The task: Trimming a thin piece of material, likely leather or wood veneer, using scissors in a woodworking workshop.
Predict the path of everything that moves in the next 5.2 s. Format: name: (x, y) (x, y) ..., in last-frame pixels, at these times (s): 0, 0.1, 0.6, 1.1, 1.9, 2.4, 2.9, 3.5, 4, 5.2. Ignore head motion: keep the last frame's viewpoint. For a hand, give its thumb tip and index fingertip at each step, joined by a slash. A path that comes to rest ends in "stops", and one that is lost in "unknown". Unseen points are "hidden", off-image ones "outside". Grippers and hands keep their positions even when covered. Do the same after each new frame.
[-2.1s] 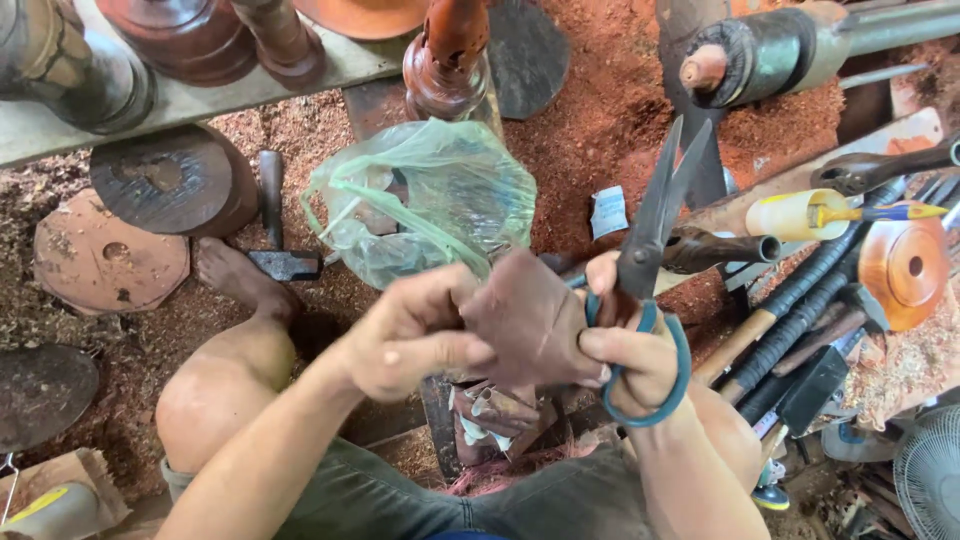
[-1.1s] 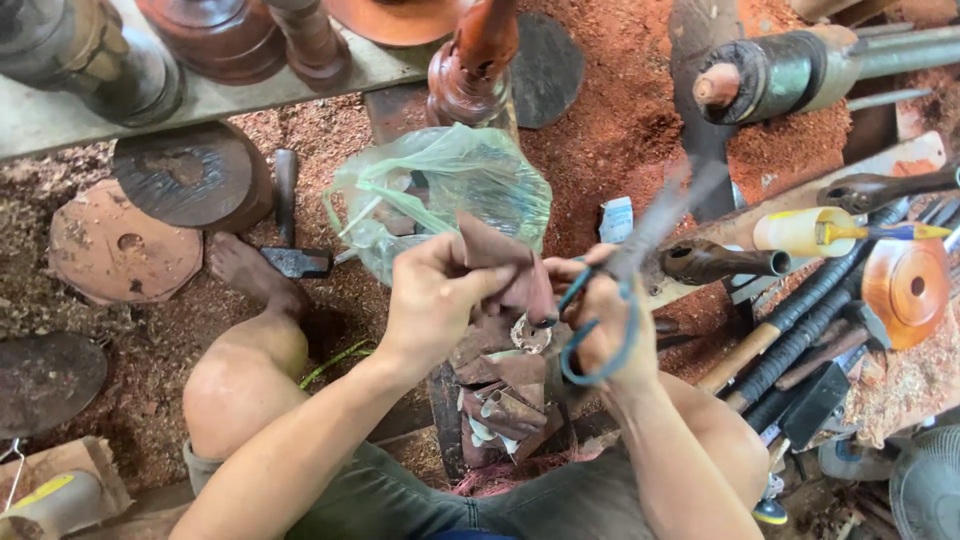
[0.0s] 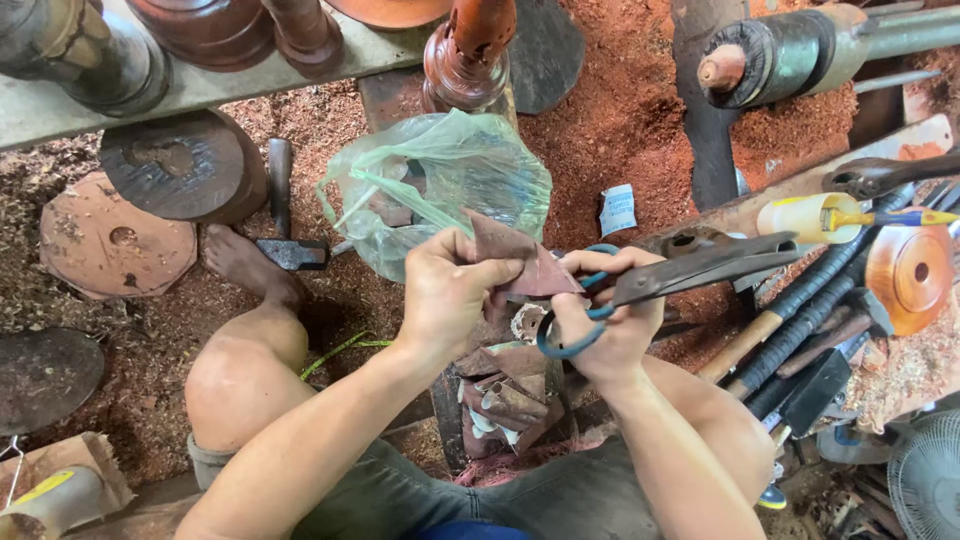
large scissors with teal handles: (642, 283) (651, 281) (633, 268) (631, 243) (631, 267) (676, 250) (655, 243) (653, 251) (543, 363) (533, 380)
reddish-brown sandpaper piece: (522, 264) (520, 260) (506, 246) (540, 272) (536, 265) (556, 296) (556, 279) (553, 280) (513, 269) (495, 314)
left hand: (514, 260)/(481, 268) (513, 254)/(479, 262) (491, 239)/(465, 246) (536, 291)/(518, 281) (527, 283)/(494, 294) (535, 299)/(522, 253) (530, 284)/(538, 287) (540, 299)/(553, 286) (494, 292)/(495, 290) (472, 315)/(481, 319)
right hand: (558, 291)/(607, 263) (560, 294)/(614, 265) (568, 273)/(600, 253) (562, 301)/(585, 252) (559, 294)/(595, 261) (582, 280)/(633, 249) (570, 278)/(617, 244) (575, 294)/(611, 252) (529, 431)/(515, 302) (521, 439)/(509, 340)

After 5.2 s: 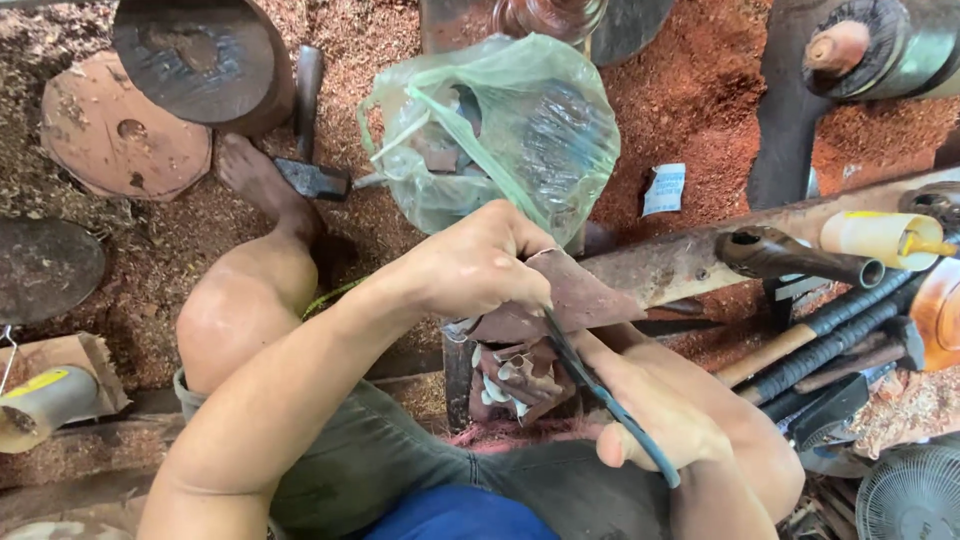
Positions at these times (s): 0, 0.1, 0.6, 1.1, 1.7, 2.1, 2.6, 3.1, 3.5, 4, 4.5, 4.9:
large scissors with teal handles: (585, 375) (583, 375) (581, 393) (645, 338) (699, 304) (687, 323) (606, 374) (618, 382) (616, 372) (951, 308) (808, 284) (613, 273)
reddish-brown sandpaper piece: (564, 300) (559, 301) (542, 314) (551, 253) (619, 324) (612, 375) (636, 320) (654, 321) (646, 308) (575, 373) (555, 363) (555, 363)
left hand: (540, 296)/(545, 301) (536, 302)/(554, 303) (521, 319)/(535, 319) (537, 263)/(560, 242) (589, 328)/(603, 325) (582, 373)/(594, 367) (568, 329)/(605, 303) (585, 332)/(598, 322) (583, 327)/(603, 314) (551, 371)/(545, 356) (464, 209)/(459, 203) (497, 155)/(492, 148)
right hand: (576, 441)/(554, 323) (591, 447)/(564, 337) (561, 439)/(568, 374) (617, 354)/(585, 333) (615, 351)/(642, 306) (611, 396)/(627, 335) (607, 470)/(570, 290) (596, 468)/(586, 297) (620, 441)/(591, 311) outside/(894, 270) (781, 317)/(759, 271) (582, 311)/(568, 260)

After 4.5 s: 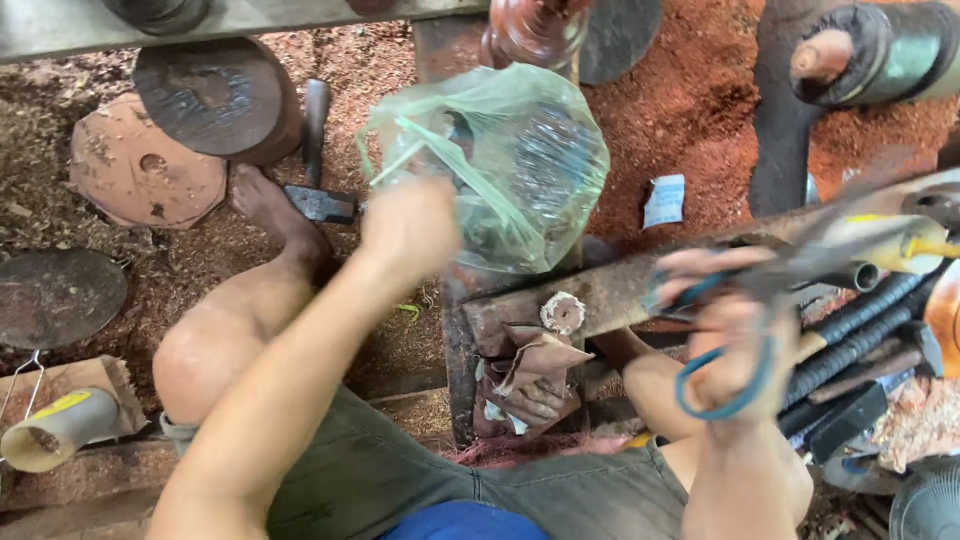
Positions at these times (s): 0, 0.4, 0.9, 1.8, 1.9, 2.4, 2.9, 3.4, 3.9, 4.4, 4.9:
large scissors with teal handles: (773, 278) (581, 277) (610, 268) (627, 278) (661, 259) (625, 281) (762, 308) (727, 307) (662, 294) (601, 364) (587, 364)
reddish-brown sandpaper piece: hidden hidden (417, 201) (554, 295) (560, 284) (542, 278) (574, 327) (562, 303) (565, 288) (554, 303) (547, 298)
left hand: (448, 222)/(443, 217) (479, 169)/(475, 163) (400, 217)/(374, 186) (522, 269)/(529, 251) (527, 260)/(535, 252) (519, 251)/(522, 223) (504, 281)/(529, 281) (537, 292)/(535, 251) (563, 305)/(564, 306) (535, 309)/(540, 313) (525, 312)/(530, 310)
right hand: (746, 311)/(728, 267) (550, 315)/(539, 266) (546, 300)/(572, 263) (591, 320)/(593, 278) (606, 299)/(612, 260) (567, 314)/(589, 274) (658, 336)/(710, 286) (626, 352)/(672, 292) (585, 311)/(622, 284) (587, 445)/(560, 316) (554, 446)/(568, 322)

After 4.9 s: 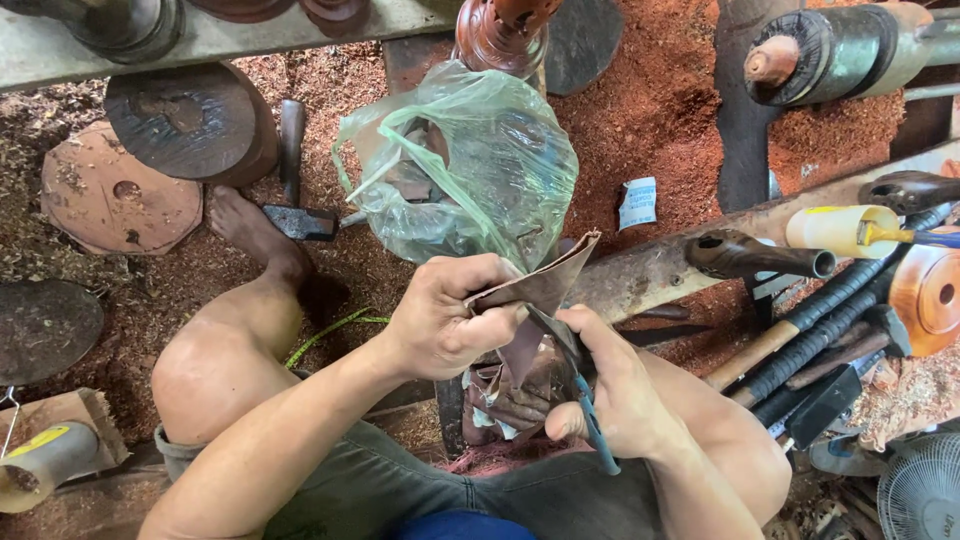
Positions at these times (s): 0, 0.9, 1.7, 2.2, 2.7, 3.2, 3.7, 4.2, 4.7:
large scissors with teal handles: (576, 360) (562, 389) (557, 404) (555, 393) (649, 316) (651, 313) (784, 271) (769, 265) (731, 258)
reddish-brown sandpaper piece: (534, 297) (488, 323) (476, 345) (468, 336) (568, 317) (546, 359) (527, 334) (530, 331) (505, 336)
left hand: (514, 311)/(518, 309) (488, 313)/(490, 306) (477, 343)/(490, 346) (473, 330)/(490, 323) (536, 333)/(539, 327) (538, 342)/(528, 340) (511, 330)/(511, 321) (517, 338)/(507, 319) (426, 187)/(409, 182)
right hand: (547, 441)/(556, 320) (563, 455)/(549, 373) (559, 440)/(548, 390) (557, 504)/(527, 375) (566, 353)/(594, 304) (581, 380)/(602, 311) (703, 280)/(745, 258) (717, 269)/(747, 254) (682, 267)/(709, 246)

